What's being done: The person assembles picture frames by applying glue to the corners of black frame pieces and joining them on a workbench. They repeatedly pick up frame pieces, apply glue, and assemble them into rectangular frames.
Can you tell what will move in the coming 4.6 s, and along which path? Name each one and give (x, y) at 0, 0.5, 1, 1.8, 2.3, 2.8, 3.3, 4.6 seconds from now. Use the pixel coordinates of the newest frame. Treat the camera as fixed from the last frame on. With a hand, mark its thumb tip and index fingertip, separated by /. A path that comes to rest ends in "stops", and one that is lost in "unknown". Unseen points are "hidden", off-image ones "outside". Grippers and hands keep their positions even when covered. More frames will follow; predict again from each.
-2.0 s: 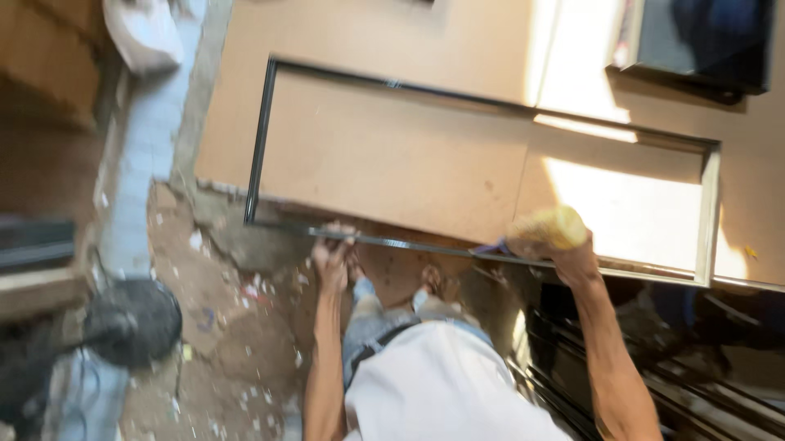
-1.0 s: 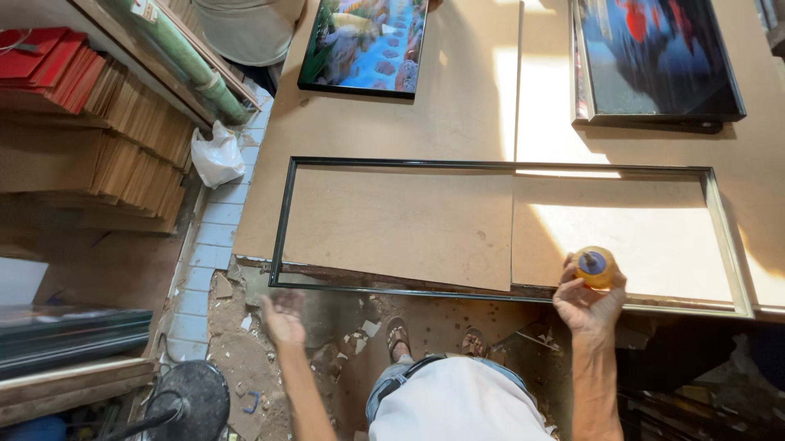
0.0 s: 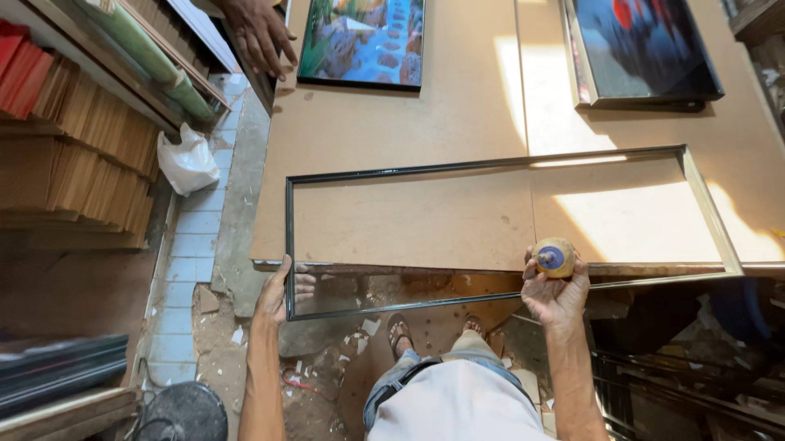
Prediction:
yellow glue bottle with blue nozzle: (554, 257) (552, 245) (534, 241) (558, 286) (665, 414) outside outside outside
black rectangular picture frame: (500, 230) (468, 247) (388, 290) (349, 56) stops
left hand: (284, 257)/(302, 269) (249, 306)/(265, 313) (187, 434)/(219, 426) (411, 235)/(386, 208) (569, 304)/(574, 294) outside outside (296, 272)/(303, 292)
right hand: (575, 255)/(564, 244) (573, 243)/(545, 231) (552, 235)/(532, 229) (579, 286)/(552, 272) outside/(653, 395) outside outside outside

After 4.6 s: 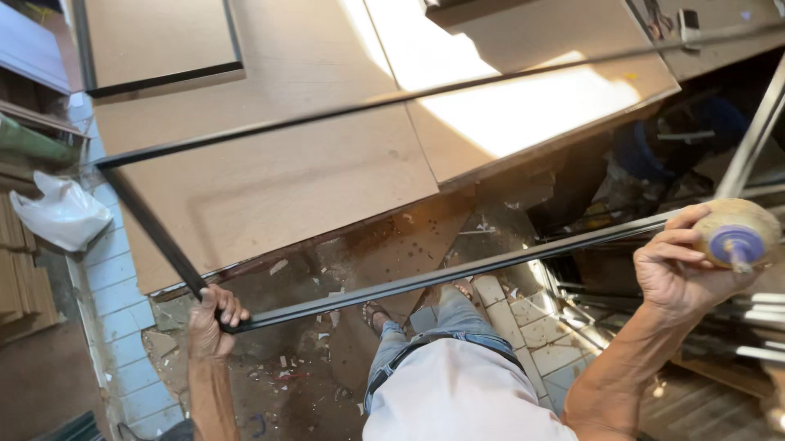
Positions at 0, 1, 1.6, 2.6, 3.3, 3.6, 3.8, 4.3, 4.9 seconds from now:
yellow glue bottle with blue nozzle: (736, 235) (485, 69) (302, 143) (243, 229) (193, 152) (175, 122) (180, 131) (268, 117) (178, 148)
black rectangular picture frame: (466, 178) (419, 165) (345, 171) (312, 189) (330, 194) (331, 193) (332, 191) (342, 181) (332, 185)
left hand: (202, 290)/(221, 306) (253, 327)/(236, 314) (240, 292)/(198, 297) (259, 288)/(223, 292) (262, 288)/(222, 292) (261, 288)/(222, 293) (260, 289)/(221, 294) (250, 296)/(209, 304) (256, 290)/(217, 297)
right hand: (769, 258)/(711, 223) (502, 61)/(475, 60) (307, 159)/(285, 134) (255, 245)/(231, 221) (196, 167)/(182, 148) (171, 140)/(161, 120) (173, 152)/(163, 119) (254, 139)/(247, 101) (169, 172)/(152, 130)

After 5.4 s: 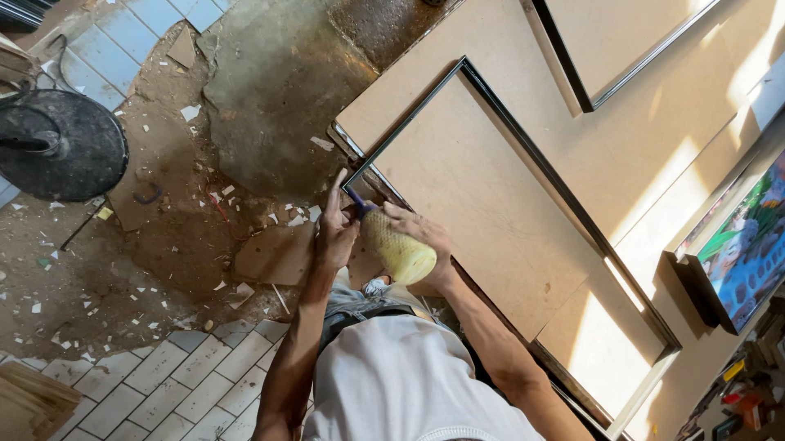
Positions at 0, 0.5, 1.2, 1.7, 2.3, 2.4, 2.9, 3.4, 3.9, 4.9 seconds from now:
yellow glue bottle with blue nozzle: (397, 247) (518, 95) (605, 268) (669, 354) (689, 390) (681, 397) outside (613, 421) (528, 317) (402, 163)
black rectangular picture frame: (509, 257) (511, 256) (518, 259) (475, 248) (469, 237) (464, 240) (473, 234) (471, 234) (484, 254) (533, 263)
left hand: (371, 215)/(341, 169) (372, 216)/(343, 174) (345, 206)/(318, 159) (311, 182)/(310, 159) (315, 169)/(315, 162) (310, 170)/(311, 161) (308, 168)/(310, 154) (302, 176)/(307, 159) (328, 201)/(320, 177) (377, 213)/(363, 187)
right hand: (395, 246)/(406, 212) (485, 101)/(528, 69) (584, 251)/(621, 252) (659, 344)/(679, 343) (676, 372)/(713, 385) (665, 380)/(701, 392) outside (596, 433)/(629, 421) (512, 337)/(526, 304) (402, 185)/(406, 178)

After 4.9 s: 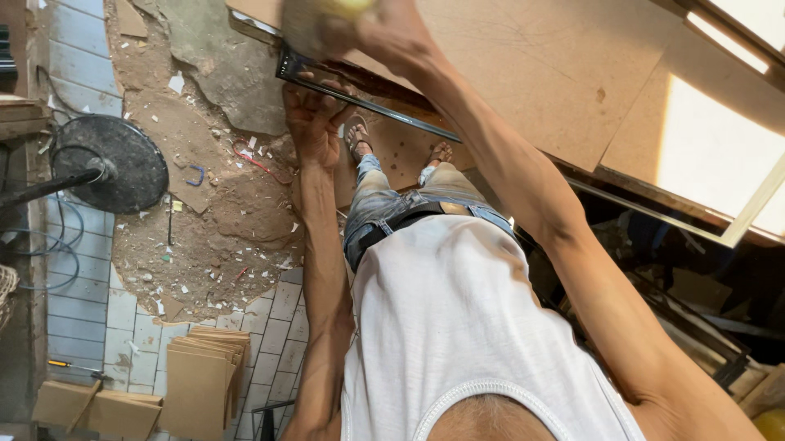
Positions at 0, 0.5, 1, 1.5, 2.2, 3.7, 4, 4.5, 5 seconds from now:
yellow glue bottle with blue nozzle: (329, 17) (608, 156) (713, 236) (677, 222) (622, 201) (497, 133) (533, 156) (572, 184) (594, 168)
black rectangular picture frame: (552, 67) (521, 74) (472, 73) (476, 56) (554, 84) outside outside outside outside
left hand: (332, 97)/(305, 73) (281, 90)/(252, 67) (221, 58)/(206, 35) (171, 47)/(185, 17) (236, 15)/(266, 40) (210, 137)/(239, 142) (387, 103)/(382, 95) outside (413, 94)/(420, 90)
right hand: (339, 48)/(349, 35) (584, 162)/(591, 142) (731, 247)/(724, 237) unknown

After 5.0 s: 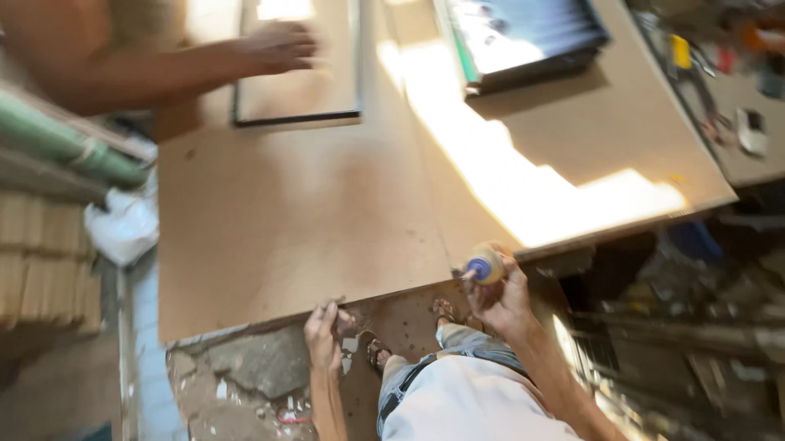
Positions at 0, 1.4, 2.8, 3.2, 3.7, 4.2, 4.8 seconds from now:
yellow glue bottle with blue nozzle: (486, 265) outside (731, 420) (694, 351) (580, 217) (492, 152) (333, 241)
black rectangular picture frame: hidden outside (505, 376) (437, 253) (427, 209) (418, 229) (374, 255)
left hand: (334, 303)/(340, 296) outside (379, 430)/(388, 412) (266, 357)/(278, 375) (264, 351)/(254, 336) (239, 345)/(225, 340) (286, 331)/(271, 323)
right hand: (500, 254)/(481, 252) outside outside/(708, 388) (727, 375)/(669, 316) (597, 216)/(569, 198) (495, 159)/(496, 152) (340, 257)/(323, 239)

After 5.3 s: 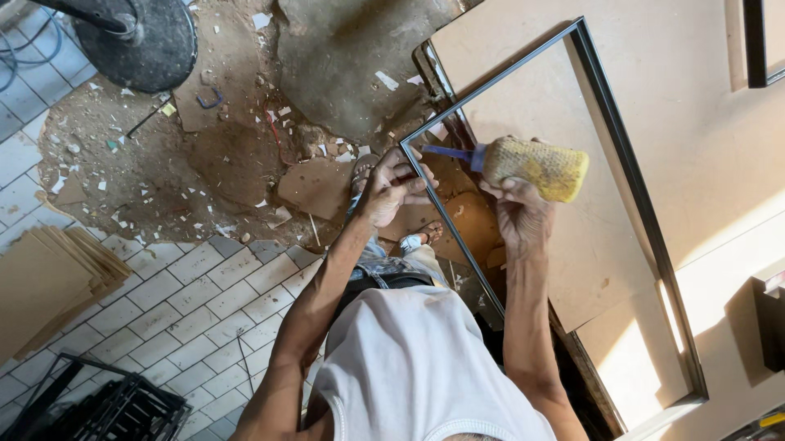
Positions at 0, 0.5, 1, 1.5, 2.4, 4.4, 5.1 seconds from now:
yellow glue bottle with blue nozzle: (530, 168) (499, 170) (499, 177) (570, 132) (609, 140) outside (574, 373)
black rectangular picture frame: (552, 233) (544, 232) (541, 238) (552, 251) (563, 260) hidden (527, 247)
left hand: (424, 182)/(417, 159) (417, 194)/(411, 166) (414, 200)/(409, 170) (410, 202)/(405, 171) (391, 181)/(388, 155) unknown
right hand: (511, 189)/(534, 142) (480, 192)/(504, 145) (475, 196)/(508, 150) (546, 150)/(576, 109) (575, 131)/(638, 117) outside (556, 384)/(574, 360)

